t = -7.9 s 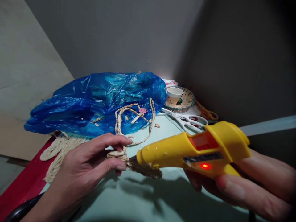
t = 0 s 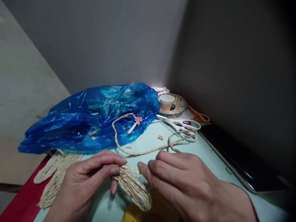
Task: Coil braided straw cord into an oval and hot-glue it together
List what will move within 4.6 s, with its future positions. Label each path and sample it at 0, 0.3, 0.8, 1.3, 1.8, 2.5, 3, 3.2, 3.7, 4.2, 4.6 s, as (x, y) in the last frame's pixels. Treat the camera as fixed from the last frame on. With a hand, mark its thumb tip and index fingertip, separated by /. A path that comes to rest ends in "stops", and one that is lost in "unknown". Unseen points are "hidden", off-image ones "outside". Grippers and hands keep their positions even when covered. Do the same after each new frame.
oval coil of braided straw cord: (133, 186) (131, 183) (131, 180) (130, 176) (129, 172) (130, 175) (134, 184) (134, 185) (132, 182) (137, 173) (137, 174)
left hand: (122, 165)/(125, 165) (123, 163)/(126, 165) (125, 161)/(128, 163) (125, 160)/(125, 161) (125, 157)/(122, 154) (122, 153)/(128, 160) (133, 167)/(135, 175) (135, 168)/(134, 176) (126, 159)/(131, 157) (135, 179)/(138, 161) (132, 177)/(138, 165)
right hand: (150, 180)/(143, 177) (151, 179)/(144, 183) (148, 182)/(143, 187) (145, 186)/(143, 189) (136, 189)/(137, 174) (145, 186)/(139, 172) (143, 197)/(138, 176) (144, 199)/(138, 176) (145, 193)/(139, 171) (150, 184)/(139, 163) (151, 186)/(140, 167)

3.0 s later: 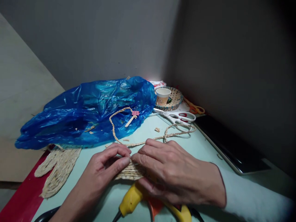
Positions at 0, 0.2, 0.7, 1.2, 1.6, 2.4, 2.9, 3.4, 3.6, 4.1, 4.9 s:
oval coil of braided straw cord: (131, 171) (131, 172) (129, 169) (133, 161) (133, 162) (130, 163) (132, 165) (129, 162) (131, 166) (133, 174) (133, 168)
left hand: (130, 156)/(132, 163) (132, 157)/(131, 165) (123, 149)/(128, 147) (132, 167)/(134, 150) (129, 165)/(134, 153) (128, 167)/(130, 155) (128, 168)/(132, 156) (130, 158)/(130, 145) (131, 155)/(132, 162) (132, 163)/(132, 174) (131, 159)/(133, 167)
right hand: (140, 181)/(135, 165) (140, 183)/(134, 164) (141, 178)/(135, 160) (145, 170)/(136, 152) (147, 171)/(137, 155) (146, 171)/(137, 155) (148, 170)/(136, 157) (145, 167)/(134, 153) (144, 173)/(131, 151) (148, 160)/(138, 162) (149, 171)/(145, 166)

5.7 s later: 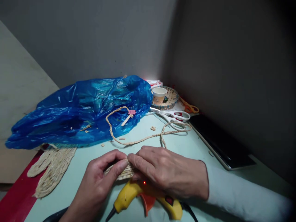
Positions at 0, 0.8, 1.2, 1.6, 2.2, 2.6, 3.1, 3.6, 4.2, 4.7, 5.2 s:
oval coil of braided straw cord: (126, 171) (134, 142) (128, 146) (131, 154) (136, 158) (139, 153) (146, 141) (133, 134) (133, 143) (125, 156) (109, 133)
left hand: (129, 158)/(130, 168) (100, 135)/(98, 138) (104, 136)/(104, 154) (124, 146)/(124, 160) (134, 147)/(131, 165) (132, 144)/(131, 136) (126, 145)/(124, 149) (118, 140)/(117, 136) (113, 144)/(114, 147) (114, 144)/(114, 155) (108, 140)/(109, 136)
right hand: (132, 177)/(133, 169) (143, 148)/(139, 139) (135, 157)/(134, 140) (135, 149)/(142, 160) (134, 165)/(143, 170) (136, 157)/(138, 160) (142, 137)/(143, 146) (126, 131)/(131, 142) (130, 143)/(132, 149) (117, 132)/(116, 141) (155, 99)/(162, 118)

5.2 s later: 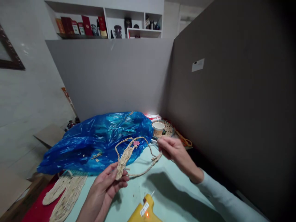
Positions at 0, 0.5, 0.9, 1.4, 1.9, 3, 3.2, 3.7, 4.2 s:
oval coil of braided straw cord: (123, 162) (134, 182) (131, 181) (131, 177) (128, 183) (103, 177) (98, 175) (116, 185) (119, 186)
left hand: (121, 168)/(120, 165) (136, 182)/(137, 178) (137, 182)/(135, 181) (135, 177)/(133, 174) (126, 177)/(127, 171) (102, 164)/(101, 159) (99, 162)/(98, 158) (120, 166)/(117, 164) (122, 169)/(119, 167)
right hand: (155, 140)/(159, 152) (136, 160)/(137, 164) (129, 172)/(131, 176) (133, 176)/(136, 179) (136, 163)/(131, 152) (146, 138)/(145, 132) (140, 146)/(140, 141) (155, 125)/(156, 121) (159, 182)/(165, 185)

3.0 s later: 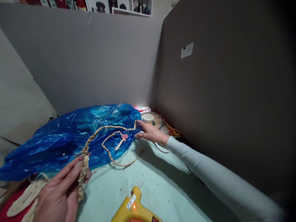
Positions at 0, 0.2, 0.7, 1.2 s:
oval coil of braided straw cord: (83, 176) (79, 175) (102, 182) (102, 184)
left hand: (82, 162)/(80, 157) (78, 161)/(76, 156) (102, 163)/(101, 160) (106, 165)/(103, 163)
right hand: (135, 130)/(134, 124) (128, 140)/(129, 134) (145, 117)/(145, 113) (146, 173)/(153, 176)

